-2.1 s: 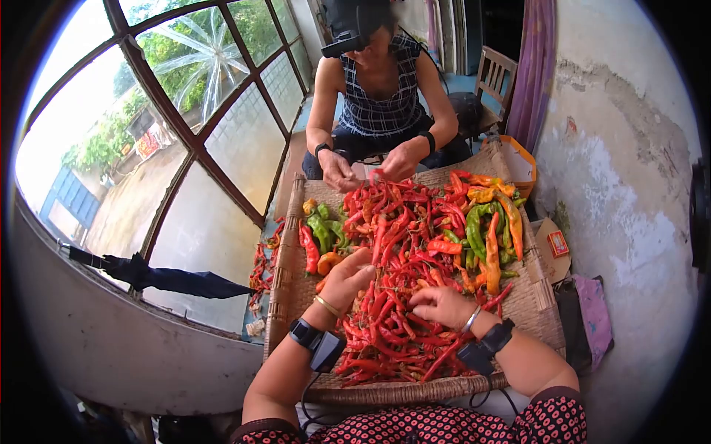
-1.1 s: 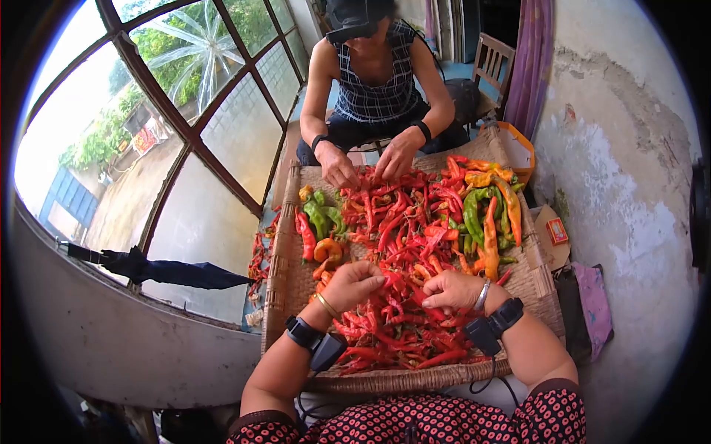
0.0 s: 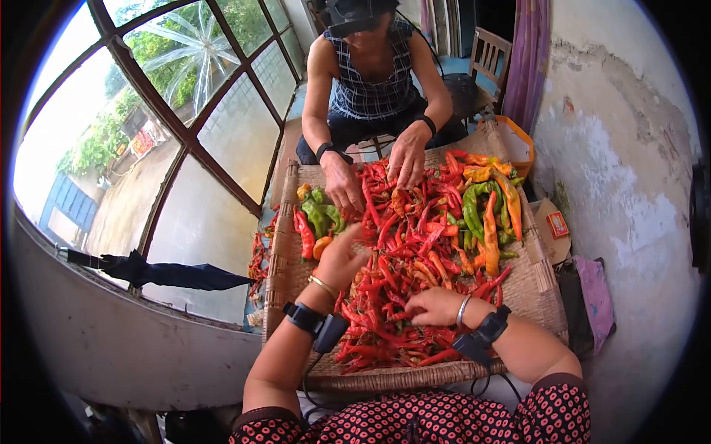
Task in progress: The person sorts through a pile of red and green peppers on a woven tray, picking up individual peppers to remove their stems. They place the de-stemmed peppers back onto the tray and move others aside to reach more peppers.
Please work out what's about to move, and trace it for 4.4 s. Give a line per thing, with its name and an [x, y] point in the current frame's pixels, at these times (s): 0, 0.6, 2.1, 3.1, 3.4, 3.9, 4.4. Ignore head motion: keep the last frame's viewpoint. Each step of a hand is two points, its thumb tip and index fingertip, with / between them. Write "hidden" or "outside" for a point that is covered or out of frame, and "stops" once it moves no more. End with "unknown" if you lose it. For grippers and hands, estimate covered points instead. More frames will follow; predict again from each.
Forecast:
left hand: [368, 250]/[362, 231] [383, 289]/[389, 274] [324, 254]/[320, 247] [316, 254]/[312, 243] [328, 255]/[321, 248] [336, 271]/[331, 275] [353, 283]/[349, 277]
right hand: [415, 324]/[409, 312] [425, 336]/[427, 330] [426, 267]/[421, 259] [419, 284]/[414, 281] [417, 287]/[414, 284] [415, 294]/[412, 290] [415, 302]/[413, 297]

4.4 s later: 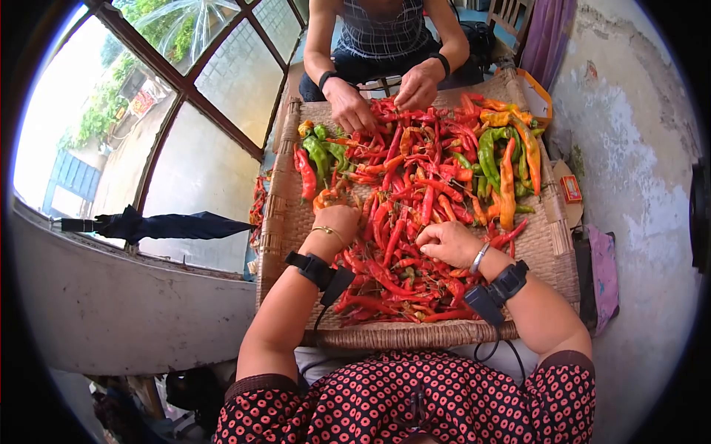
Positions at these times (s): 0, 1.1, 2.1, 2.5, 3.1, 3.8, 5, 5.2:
slender red pepper: hidden [395, 241] [392, 249] [419, 232] [428, 149] stops
left hand: [356, 227]/[351, 220] [364, 187]/[360, 194] [390, 241]/[395, 233] [408, 246]/[414, 235] [399, 234]/[400, 209] [365, 189]/[359, 177] [381, 209]/[379, 195] [413, 259]/[418, 247]
right hand: [423, 251]/[421, 245] [425, 256]/[422, 249] [427, 247]/[424, 232] [440, 216]/[437, 221] [426, 261]/[423, 248] [435, 242]/[422, 213] [429, 262]/[432, 251] [436, 275]/[439, 263]

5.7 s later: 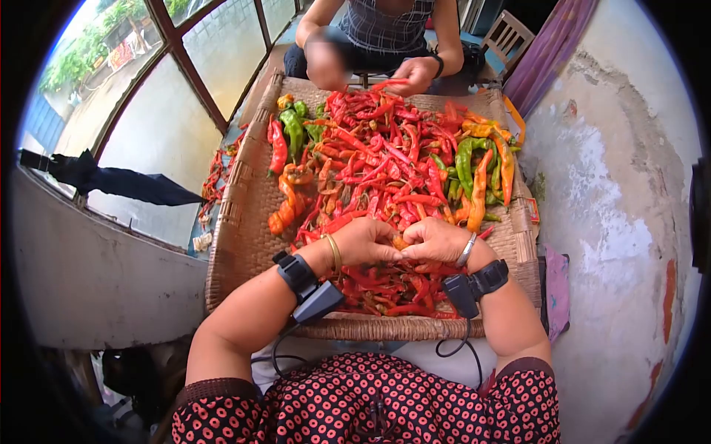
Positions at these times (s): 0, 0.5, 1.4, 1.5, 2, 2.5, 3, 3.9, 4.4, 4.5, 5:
small orange pepper: [399, 241] [336, 153] stops
thin pale orange pepper: hidden hidden hidden hidden [417, 204] [417, 204] [417, 210] [384, 187] stops
tapered orange pepper: hidden hidden hidden hidden hidden hidden hidden hidden [407, 242] [401, 241] [386, 180]
left hand: [400, 255]/[394, 250] [358, 183]/[347, 163] [345, 180]/[330, 158] [360, 210]/[357, 196] [386, 231]/[389, 216] [358, 177]/[353, 169] [386, 229]/[393, 205] [389, 240]/[392, 231] [386, 243]/[390, 235] [387, 243]/[391, 234] [368, 189]/[368, 177]
right hand: [403, 257]/[411, 256] [397, 231]/[398, 219] [423, 209]/[425, 195] [422, 210]/[425, 196] [420, 196]/[420, 200] [421, 214]/[433, 207] [423, 218]/[425, 223] [417, 231]/[423, 233] [411, 244]/[405, 235] [405, 245]/[405, 236] [422, 212]/[429, 206]

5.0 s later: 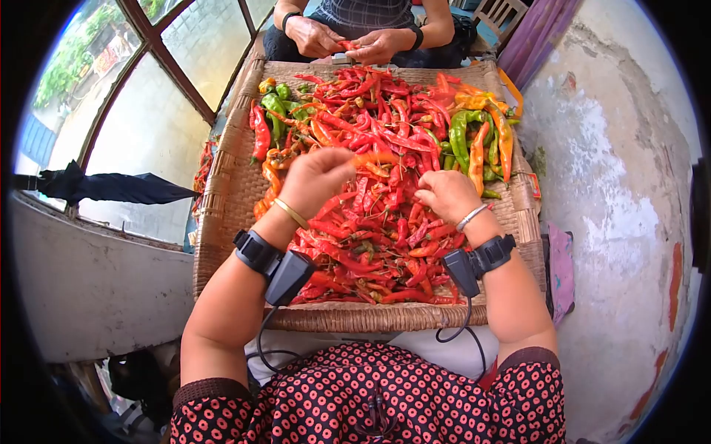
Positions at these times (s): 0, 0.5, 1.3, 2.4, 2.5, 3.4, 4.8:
tapered orange pepper: [372, 159] [338, 146] [338, 146] [338, 146] hidden hidden hidden
orange-red pepper: hidden hidden [425, 248] [420, 213] [421, 210] [395, 209] hidden
left hand: [352, 170]/[352, 157] [388, 226]/[389, 214] [354, 265]/[347, 262] [317, 148]/[311, 135] [316, 149]/[298, 129] [387, 210]/[378, 218] [356, 177]/[355, 160]
right hand: [415, 191]/[422, 185] [426, 206]/[435, 200] [448, 229]/[445, 218] [427, 254]/[419, 233] [430, 255]/[425, 235] [426, 212]/[420, 203] [412, 210]/[401, 194]

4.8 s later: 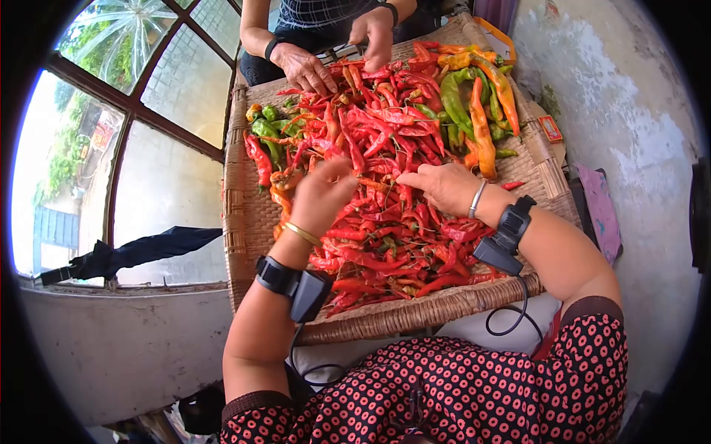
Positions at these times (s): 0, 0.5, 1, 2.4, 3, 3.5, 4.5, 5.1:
long red pepper: [407, 191] [401, 193] [405, 151] hidden hidden hidden hidden hidden
stubby yellow-orange pepper: hidden hidden hidden [373, 209] [363, 174] [364, 176] [364, 176] hidden
long orange pepper: hidden hidden hidden [430, 222] [404, 155] stops
left hand: [354, 180]/[349, 162] [392, 209]/[399, 206] [379, 224]/[381, 204] [363, 233]/[361, 224] [358, 187]/[353, 160] [400, 234]/[404, 237] [366, 198]/[355, 192] [387, 200]/[396, 194]
right hand: [424, 195]/[408, 181] [404, 190]/[396, 194] [423, 230]/[408, 213] [425, 215]/[427, 213] [418, 212]/[421, 222] [410, 224]/[411, 237] [421, 216]/[414, 202] [409, 201]/[409, 208]

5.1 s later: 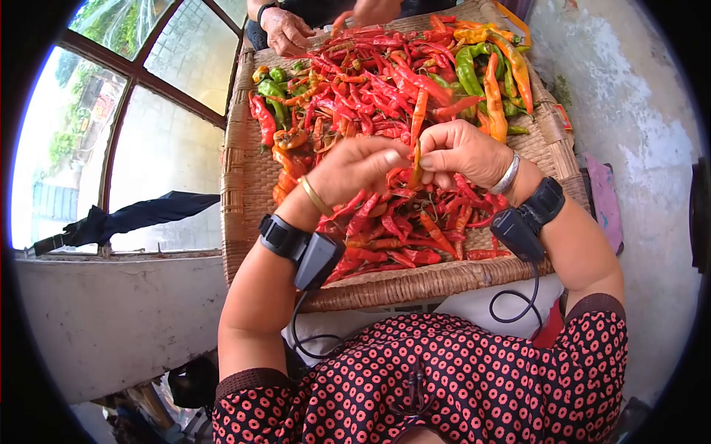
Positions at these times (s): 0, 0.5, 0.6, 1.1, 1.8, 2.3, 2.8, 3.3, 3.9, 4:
thin yellowish pepper: [416, 166] [333, 96] stops
long orange-red pepper: [437, 233] [437, 233] [437, 233] [437, 233] [437, 233] [428, 232] [414, 75] [409, 74] hidden hidden
small wrinkled orange pepper: hidden hidden hidden hidden hidden [385, 192] [374, 151] [379, 147] hidden hidden
left hand: [399, 157]/[408, 154] [349, 117]/[354, 115] [379, 154]/[376, 142] [408, 196]/[411, 174] [398, 189]/[396, 171] [371, 184]/[372, 184] [363, 153]/[361, 161] [369, 142]/[368, 154] [366, 193]/[369, 182] [368, 196]/[370, 186]
right hand: [422, 160]/[422, 168] [429, 174]/[417, 156] [427, 177]/[414, 160] [419, 173]/[419, 175] [436, 227]/[416, 214] [439, 214]/[435, 217] [461, 78]/[440, 90] [413, 165]/[405, 151] [424, 200]/[422, 191] [425, 200]/[424, 192]

